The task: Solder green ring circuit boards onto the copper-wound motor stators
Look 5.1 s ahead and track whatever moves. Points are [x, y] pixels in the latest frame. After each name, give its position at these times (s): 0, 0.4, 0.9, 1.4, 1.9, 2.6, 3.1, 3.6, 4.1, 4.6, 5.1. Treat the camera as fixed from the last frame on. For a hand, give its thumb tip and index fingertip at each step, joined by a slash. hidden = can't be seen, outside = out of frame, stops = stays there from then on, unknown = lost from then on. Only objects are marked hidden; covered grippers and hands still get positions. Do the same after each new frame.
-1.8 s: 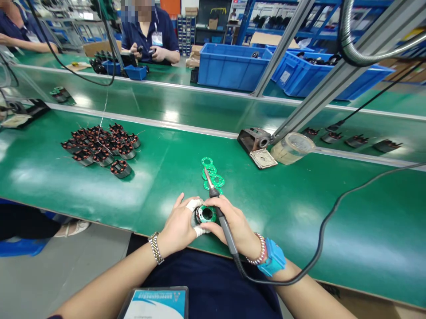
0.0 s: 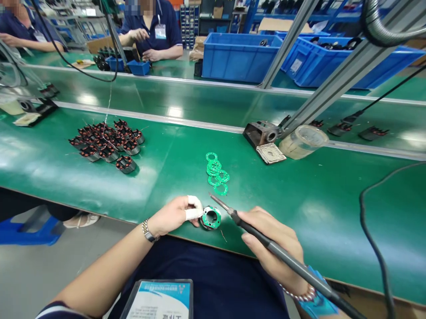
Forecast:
soldering iron: [270, 245] [272, 249] [270, 242] [236, 229] [227, 229] [262, 245] [277, 256] [257, 241] [238, 235] [234, 237] [238, 234]
left hand: [206, 211]/[200, 215] [203, 214]/[201, 217] [203, 213]/[200, 216] [201, 223]/[202, 218] [211, 220]/[203, 219] [208, 221]/[203, 225] [207, 222]/[203, 225] [208, 221]/[203, 225] [205, 230]/[208, 229] [212, 221]/[205, 222] [205, 219]/[200, 223]
right hand: [243, 230]/[234, 218] [243, 233]/[232, 230] [243, 227]/[233, 218] [215, 222]/[214, 206] [212, 215]/[204, 211] [236, 226]/[230, 218] [248, 239]/[234, 237] [233, 227]/[224, 222] [219, 228]/[215, 214] [215, 220]/[209, 214] [219, 218]/[213, 214]

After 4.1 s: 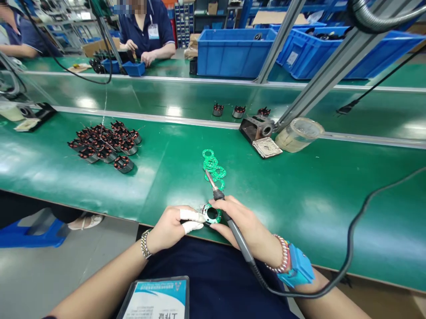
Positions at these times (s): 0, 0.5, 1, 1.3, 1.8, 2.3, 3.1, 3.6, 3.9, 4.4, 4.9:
soldering iron: [233, 228] [228, 229] [232, 226] [253, 240] [263, 250] [255, 236] [230, 227] stops
left hand: [202, 224]/[205, 223] [208, 215]/[201, 217] [201, 213]/[196, 218] [201, 212]/[196, 215] [201, 212]/[195, 215] [200, 211]/[195, 214] [193, 212]/[198, 211] [194, 212]/[200, 207] [195, 213]/[200, 211] [203, 221]/[201, 192] [206, 219]/[204, 197]
right hand: [214, 222]/[210, 208] [210, 214]/[203, 208] [214, 211]/[208, 208] [230, 223]/[221, 215] [235, 233]/[222, 230] [229, 223]/[224, 213] [212, 220]/[209, 207] [211, 218]/[209, 208] [208, 219]/[209, 207] stops

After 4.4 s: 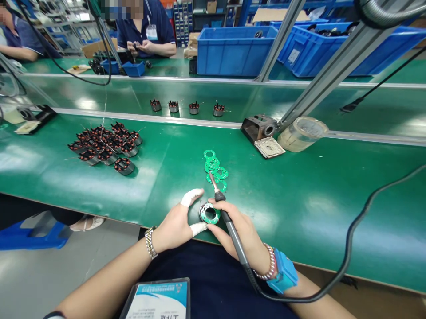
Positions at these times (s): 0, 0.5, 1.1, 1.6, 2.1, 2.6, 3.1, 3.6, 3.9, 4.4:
soldering iron: [232, 229] [231, 230] [237, 229] [235, 225] [243, 232] [240, 233] [242, 225] [235, 181] [244, 180] [263, 223]
copper-wound motor stator: [208, 215] [210, 215] [211, 216] [210, 213] [216, 219] [217, 218] [207, 212] [181, 140] stops
green ring circuit board: [210, 213] [212, 213] [212, 214] [212, 210] [218, 217] [218, 215] [208, 208] [182, 135] stops
copper-wound motor stator: [124, 166] [124, 166] [124, 166] [124, 166] [124, 166] [124, 166] [124, 166] [124, 166] [123, 166] [171, 193]
green ring circuit board: [222, 173] [222, 173] [222, 173] [222, 173] [222, 173] [222, 173] [222, 173] [222, 171] [233, 168] [239, 204]
left hand: [206, 224]/[204, 194] [209, 221]/[207, 199] [198, 217]/[203, 214] [197, 224]/[204, 208] [200, 219]/[209, 215] [204, 218]/[209, 218] [207, 215]/[206, 190] [181, 152]/[175, 132] [132, 163]/[122, 153] [170, 199]/[170, 195]
right hand: [211, 222]/[212, 207] [211, 219]/[212, 207] [215, 221]/[215, 209] [216, 217]/[215, 203] [221, 226]/[219, 210] [221, 223]/[219, 211] [223, 217]/[224, 201] [224, 175]/[223, 164] [232, 173]/[231, 161] [243, 212]/[243, 196]

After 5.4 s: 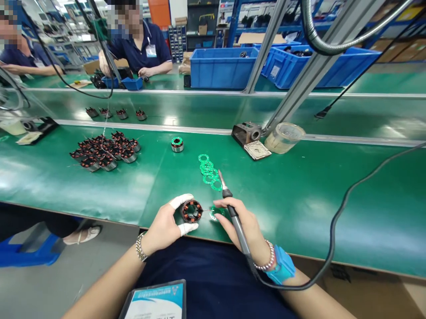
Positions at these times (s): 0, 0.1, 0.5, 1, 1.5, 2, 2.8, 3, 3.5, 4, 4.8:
soldering iron: [237, 224] [237, 220] [236, 226] [264, 234] [260, 233] [258, 232] [261, 235] [261, 231] [261, 232] [257, 235] [322, 161]
copper-wound motor stator: [191, 212] [193, 214] [197, 218] [195, 210] stops
left hand: [195, 221]/[191, 197] [197, 226]/[193, 201] [196, 226]/[202, 206] [191, 216]/[203, 202] stops
right hand: [219, 213]/[218, 202] [219, 212]/[219, 200] [221, 213]/[217, 204] [244, 223]/[238, 215] [242, 224]/[234, 221] [241, 224]/[233, 222] [242, 227]/[234, 222] [243, 223]/[236, 220] [243, 225]/[235, 222] [240, 227]/[232, 226] [303, 146]/[303, 139]

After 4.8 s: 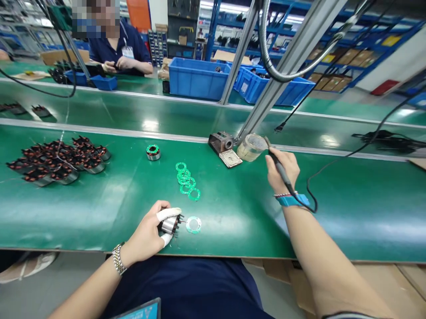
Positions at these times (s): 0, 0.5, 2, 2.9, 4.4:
soldering iron: [280, 169] [270, 184] [200, 227] [195, 230] [211, 240]
green ring circuit board: [194, 224] [194, 224] [182, 226] stops
left hand: [165, 230]/[181, 212] [165, 230]/[181, 213] [184, 236]/[182, 212] [180, 235]/[182, 210] [183, 233]/[180, 213]
right hand: [266, 156]/[265, 150] [251, 174]/[250, 167] [174, 241]/[176, 212] [174, 232]/[175, 215] [197, 233]/[193, 226]

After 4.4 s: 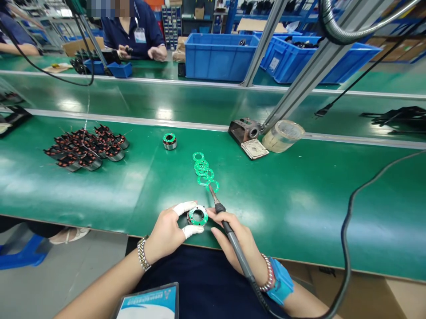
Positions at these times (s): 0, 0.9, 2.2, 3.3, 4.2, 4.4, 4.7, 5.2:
soldering iron: [232, 237] [219, 218] [250, 236] [226, 228] [218, 225] [242, 232] [249, 240] [253, 241]
left hand: [201, 226]/[198, 205] [195, 205]/[189, 213] [192, 211]/[187, 212] [190, 228]/[191, 224] [196, 212]/[189, 218] [194, 212]/[188, 218] stops
right hand: [216, 228]/[213, 220] [202, 206]/[200, 198] [226, 224]/[217, 223] [204, 219]/[199, 206] [202, 212]/[196, 206] [217, 217]/[210, 213] [224, 228]/[213, 227] [226, 227]/[215, 226]

